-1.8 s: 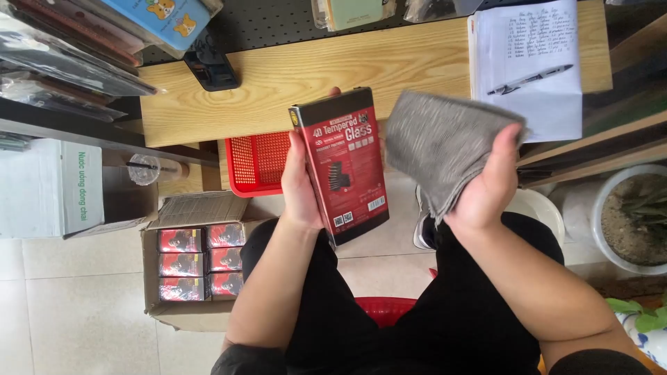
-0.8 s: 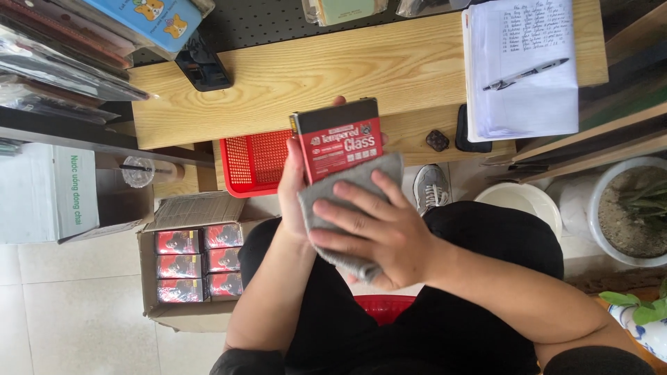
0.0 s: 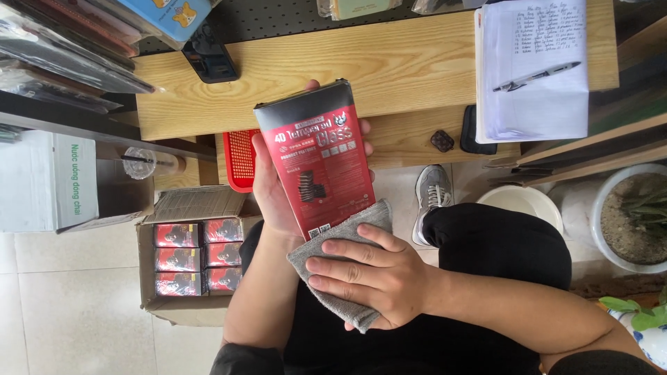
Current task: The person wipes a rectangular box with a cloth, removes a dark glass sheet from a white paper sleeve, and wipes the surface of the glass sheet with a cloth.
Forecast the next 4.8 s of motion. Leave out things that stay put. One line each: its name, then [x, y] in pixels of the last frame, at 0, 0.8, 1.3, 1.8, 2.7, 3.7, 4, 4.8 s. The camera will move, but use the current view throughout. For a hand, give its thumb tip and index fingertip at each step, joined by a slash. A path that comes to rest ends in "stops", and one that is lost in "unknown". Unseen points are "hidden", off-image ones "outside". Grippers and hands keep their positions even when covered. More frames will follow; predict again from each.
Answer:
red and black tempered glass box: [318, 167] [381, 218] [385, 224] [391, 233] [383, 230] [337, 166] [356, 173] [368, 175]
gray cleaning cloth: [344, 260] [478, 151] [463, 153] [460, 153] [461, 154] [358, 239] [365, 231] [371, 225]
left hand: [255, 137]/[314, 86] [304, 184]/[389, 123] [311, 189]/[394, 130] [320, 198]/[379, 193] [317, 186]/[385, 152] [284, 134]/[358, 122] [304, 141]/[355, 102] [315, 154]/[370, 110]
right hand: [347, 326]/[311, 280] [539, 121]/[395, 129] [519, 124]/[386, 131] [518, 125]/[396, 129] [520, 128]/[380, 132] [349, 312]/[318, 260] [348, 292]/[320, 243] [357, 294]/[324, 240]

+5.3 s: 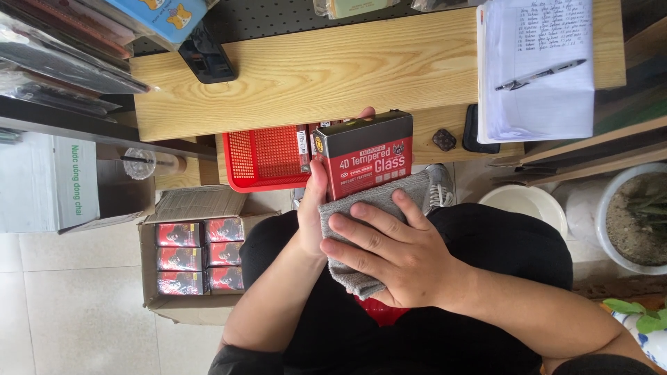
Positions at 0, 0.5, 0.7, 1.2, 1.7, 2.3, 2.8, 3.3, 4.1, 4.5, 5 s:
red and black tempered glass box: [368, 179] [389, 227] [401, 215] [395, 206] [397, 205] [299, 137] [309, 145] [292, 145] [331, 158] [310, 136] [292, 139]
gray cleaning cloth: [372, 229] [412, 164] [433, 148] [435, 181] [433, 179] [411, 167] [391, 201] [379, 207] [416, 169] [361, 204] [365, 159]
left hand: [312, 158]/[367, 115] [371, 179]/[418, 158] [396, 186]/[425, 159] [406, 206]/[414, 158] [409, 212]/[415, 163] [234, 142]/[276, 100] [276, 190]/[271, 129] [279, 191]/[252, 126] [263, 189]/[298, 121] [255, 133]/[270, 114] [241, 123]/[273, 100]
right hand: [353, 294]/[324, 245] [390, 215]/[388, 157] [444, 151]/[424, 95] [484, 244]/[409, 182] [473, 220]/[404, 170] [442, 134]/[407, 141] [410, 172]/[380, 158] [407, 185]/[385, 171] [444, 144]/[404, 132] [355, 272]/[338, 209] [362, 188]/[353, 148]

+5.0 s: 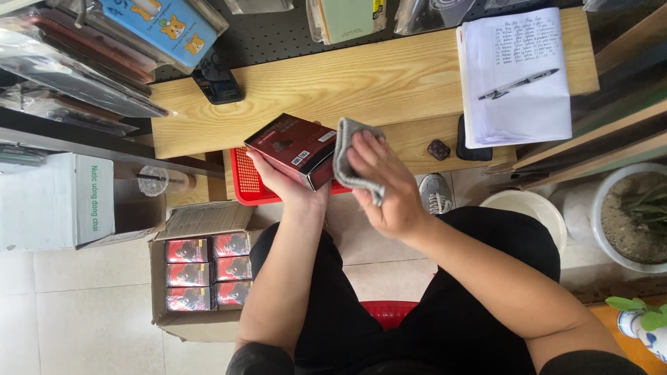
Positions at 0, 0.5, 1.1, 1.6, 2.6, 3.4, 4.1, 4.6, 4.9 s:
red and black tempered glass box: [294, 149] [294, 144] [312, 144] [327, 146] [371, 142] [365, 139] [349, 133] [378, 101] [380, 93]
gray cleaning cloth: [356, 158] [422, 102] [421, 87] [422, 93] [430, 89] stops
left hand: [248, 135]/[276, 116] [242, 137]/[287, 114] [258, 125]/[304, 106] [287, 108]/[325, 109] [381, 170]/[366, 109] [379, 167]/[353, 103] [379, 133]/[318, 105] [368, 132]/[299, 93] [371, 123]/[352, 108]
right hand: [356, 186]/[346, 151] [439, 78]/[434, 88] [446, 84]/[442, 96] [415, 104]/[436, 80] [405, 125]/[399, 104] [395, 130]/[379, 121] [369, 157]/[375, 144] [411, 120]/[422, 100] [442, 101]/[455, 79]

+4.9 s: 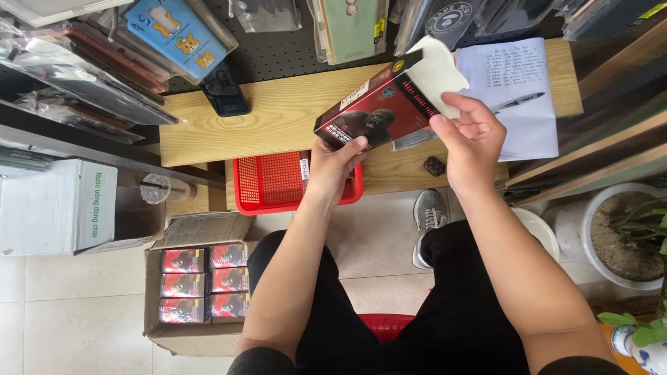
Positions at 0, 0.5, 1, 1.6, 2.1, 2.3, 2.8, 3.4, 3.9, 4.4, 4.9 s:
red and black tempered glass box: [379, 108] [382, 109] [353, 107] [291, 120] [282, 120] stops
stack of white paper sleeves: hidden hidden [414, 108] [423, 94] [396, 111] [392, 112] [391, 115] [360, 120] [360, 116] [361, 115] [350, 120]
left hand: [370, 135]/[353, 122] [370, 139]/[345, 125] [335, 114]/[310, 105] [290, 151]/[289, 154] [294, 151]/[291, 157] [287, 151]/[284, 159] [290, 150]/[266, 167] [362, 129]/[344, 104] [349, 124]/[339, 106] [358, 133]/[337, 105] [340, 136]/[330, 124]
right hand: [436, 116]/[448, 97] [451, 100]/[442, 95] [414, 98]/[405, 108] [452, 87]/[454, 95] [419, 98]/[423, 104] [415, 101]/[418, 106] [409, 103]/[413, 107] [360, 122]/[363, 112] [363, 120]/[375, 108] [370, 125]/[372, 117] [364, 133]/[369, 128]

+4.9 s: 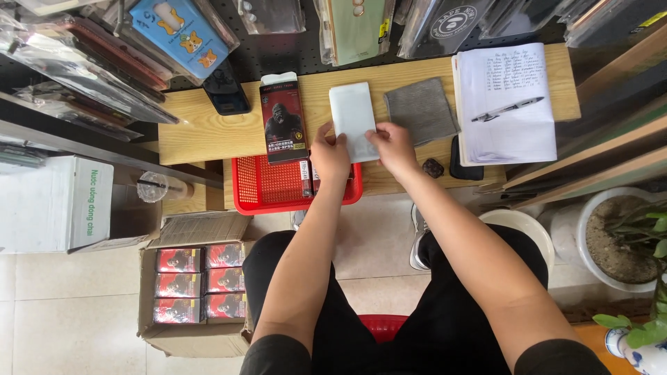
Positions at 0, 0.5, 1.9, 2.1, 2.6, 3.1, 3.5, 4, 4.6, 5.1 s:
stack of white paper sleeves: [353, 121] [355, 116] [371, 106] stops
single white paper sleeve: hidden hidden [353, 150] [363, 151] [347, 152] [346, 155] [397, 198] [402, 207] [416, 218] [386, 236]
dark glass screen protector: hidden hidden hidden [363, 97] [344, 93] [341, 89] [414, 130] [413, 136] [454, 117] [391, 180]
left hand: [342, 137]/[332, 124] [351, 139]/[334, 122] [336, 119]/[388, 129] [344, 122]/[397, 136] [323, 123]/[387, 137] [318, 124]/[374, 133] [376, 152]/[435, 190] [381, 161]/[442, 192] [401, 182]/[457, 194] [364, 161]/[421, 173]
right hand: [366, 134]/[371, 129] [361, 142]/[376, 135] [357, 177]/[358, 193] [361, 171]/[361, 180] [355, 190]/[353, 187] [383, 158]/[380, 155] [445, 132]/[396, 105] [446, 130]/[400, 107] [505, 69]/[464, 61] [421, 130]/[391, 122]

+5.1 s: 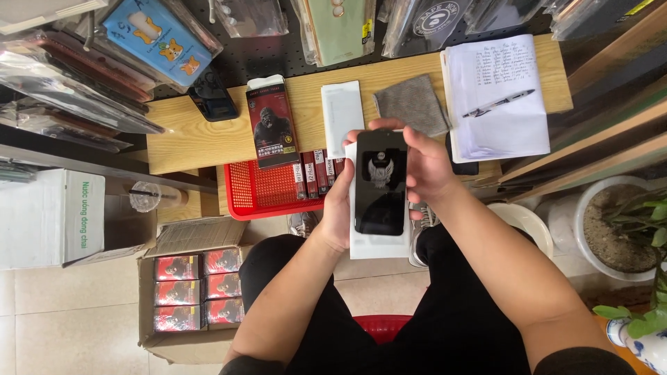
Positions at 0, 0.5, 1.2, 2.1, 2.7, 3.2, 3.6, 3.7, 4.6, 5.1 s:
single white paper sleeve: [377, 240] [358, 189] [342, 182] [350, 185] [323, 176] [310, 168] [341, 182] [351, 188] [325, 172] [357, 189]
dark glass screen protector: [380, 182] [365, 186] [349, 179] [356, 183] [331, 173] [320, 168] [346, 180] [353, 184] [331, 164] [358, 185]
left hand: [352, 164]/[410, 175] [330, 150]/[392, 157] [318, 149]/[358, 139] [331, 149]/[370, 146] [289, 135]/[334, 131] [280, 135]/[339, 134] [317, 142]/[363, 146] [323, 139]/[372, 143] [295, 137]/[348, 137] [332, 146]/[378, 146]
right hand: [408, 131]/[376, 124] [393, 155]/[381, 113] [365, 206]/[338, 165] [369, 178]/[358, 123] [340, 236]/[312, 198] [338, 262]/[305, 227] [351, 225]/[320, 190] [357, 213]/[328, 177] [336, 259]/[305, 223] [360, 209]/[332, 167]

